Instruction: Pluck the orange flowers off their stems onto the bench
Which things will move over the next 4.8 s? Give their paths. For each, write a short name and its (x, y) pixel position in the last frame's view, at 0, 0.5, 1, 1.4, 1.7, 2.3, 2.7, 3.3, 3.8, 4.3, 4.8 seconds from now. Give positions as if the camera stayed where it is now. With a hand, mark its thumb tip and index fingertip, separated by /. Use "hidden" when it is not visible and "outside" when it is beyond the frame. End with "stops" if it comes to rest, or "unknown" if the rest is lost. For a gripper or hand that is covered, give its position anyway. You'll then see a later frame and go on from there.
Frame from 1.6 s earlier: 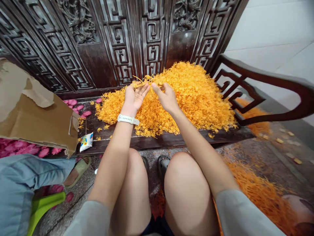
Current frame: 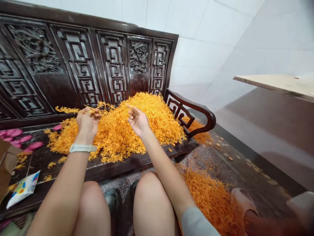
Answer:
orange flower stem: (87, 110) (91, 107) (78, 115) (78, 103) (89, 102) (82, 110) (96, 104) (81, 108) (113, 107) (111, 106) (101, 107)
right hand: (132, 103)/(129, 104) (122, 114)/(129, 109) (112, 163)/(114, 166) (127, 108)/(135, 108) (115, 116)/(117, 114) (116, 108)/(117, 100) (115, 115)/(116, 114) (121, 106)/(121, 105) (115, 114)/(117, 111) (108, 117)/(116, 114) (129, 105)/(129, 109)

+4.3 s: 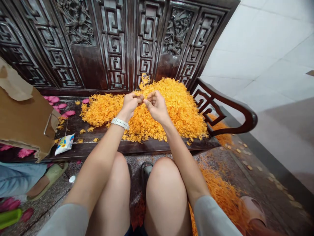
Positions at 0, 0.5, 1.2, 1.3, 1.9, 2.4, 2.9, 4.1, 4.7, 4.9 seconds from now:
orange flower stem: (143, 90) (132, 89) (141, 99) (142, 99) (149, 100) (146, 100) (135, 94) (124, 93) (145, 97) (153, 98)
left hand: (145, 96)/(141, 97) (135, 93)/(131, 92) (149, 100)/(145, 104) (147, 98)/(145, 102) (153, 95)/(152, 102) (151, 95)/(148, 101) (140, 97)/(139, 99) (132, 87)/(131, 95) (137, 79)/(151, 91) (152, 90)/(158, 98)
right hand: (141, 100)/(148, 99) (164, 91)/(161, 96) (142, 116)/(149, 120) (139, 131)/(146, 132) (153, 98)/(155, 100) (151, 105)/(153, 109) (137, 115)/(145, 123) (142, 116)/(145, 122) (148, 98)/(153, 92) (150, 98)/(156, 93)

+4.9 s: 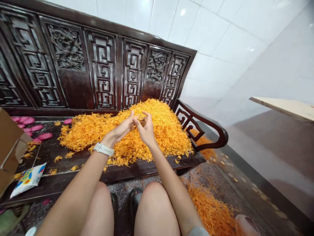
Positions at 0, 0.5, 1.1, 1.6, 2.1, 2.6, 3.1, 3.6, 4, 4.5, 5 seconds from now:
orange flower stem: (138, 118) (139, 121) (134, 112) (113, 107) (128, 111) (119, 105) (133, 126) (139, 123) (146, 122) (142, 121) (139, 124)
orange flower stem: hidden hidden hidden hidden hidden hidden hidden hidden hidden (127, 108) (128, 118)
left hand: (136, 111)/(143, 118) (141, 119)/(138, 122) (138, 113)/(141, 112) (113, 105)/(114, 106) (130, 108)/(130, 107) (120, 105)/(123, 102) (131, 110)/(128, 105) (123, 111)/(120, 116) (114, 106)/(114, 114) (135, 113)/(133, 118) (114, 110)/(116, 112)
right hand: (135, 119)/(141, 113) (140, 117)/(147, 118) (139, 115)/(145, 117) (147, 114)/(142, 109) (129, 122)/(124, 124) (130, 122)/(132, 114) (126, 124)/(129, 126) (142, 117)/(139, 120) (150, 116)/(145, 116) (145, 115)/(145, 118) (145, 115)/(146, 120)

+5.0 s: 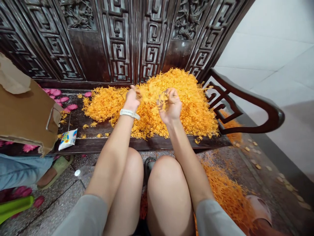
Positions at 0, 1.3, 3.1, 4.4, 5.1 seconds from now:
orange flower stem: (163, 100) (175, 103) (207, 109) (233, 127) hidden
orange flower stem: (147, 94) (194, 87) (239, 116) (251, 126) (183, 115)
right hand: (172, 87)/(173, 95) (188, 89)/(185, 96) (219, 95)/(221, 104) (255, 112)/(243, 122) (194, 109)/(188, 117)

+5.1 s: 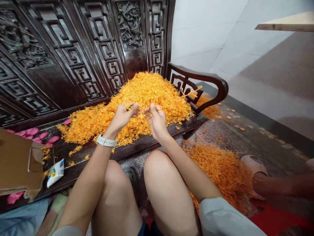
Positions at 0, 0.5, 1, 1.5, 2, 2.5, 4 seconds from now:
orange flower stem: (145, 109) (122, 111) (120, 117) (132, 116) (141, 116) (130, 119) (125, 127)
left hand: (141, 104)/(138, 108) (117, 96)/(118, 100) (103, 105)/(102, 102) (121, 103)/(123, 106) (141, 107)/(138, 119) (127, 109)/(122, 106) (97, 103)/(100, 111)
right hand: (151, 102)/(150, 110) (123, 115)/(131, 122) (121, 123)/(130, 128) (132, 117)/(138, 125) (135, 118)/(137, 124) (128, 125)/(133, 128) (125, 129)/(129, 132)

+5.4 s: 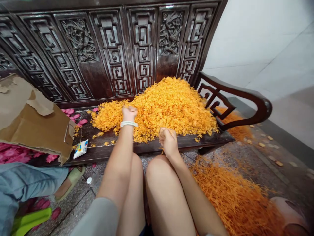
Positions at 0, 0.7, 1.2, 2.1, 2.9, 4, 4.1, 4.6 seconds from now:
orange flower stem: (162, 132) (160, 133) (161, 126) (156, 122) hidden hidden hidden hidden
orange flower stem: hidden hidden hidden hidden hidden (110, 116) (111, 118) (105, 102)
left hand: (126, 107)/(126, 110) (146, 106)/(145, 103) (164, 123)/(162, 122) (148, 106)/(150, 106) (150, 115)/(148, 114) (115, 118)/(113, 115) (115, 121)/(112, 119) (108, 109)/(109, 112)
right hand: (160, 130)/(165, 138) (160, 129)/(163, 136) (160, 130)/(163, 135) (160, 129)/(163, 136) (209, 208)/(212, 194) (198, 188)/(199, 186) (187, 175)/(187, 168) (140, 127)/(151, 117)

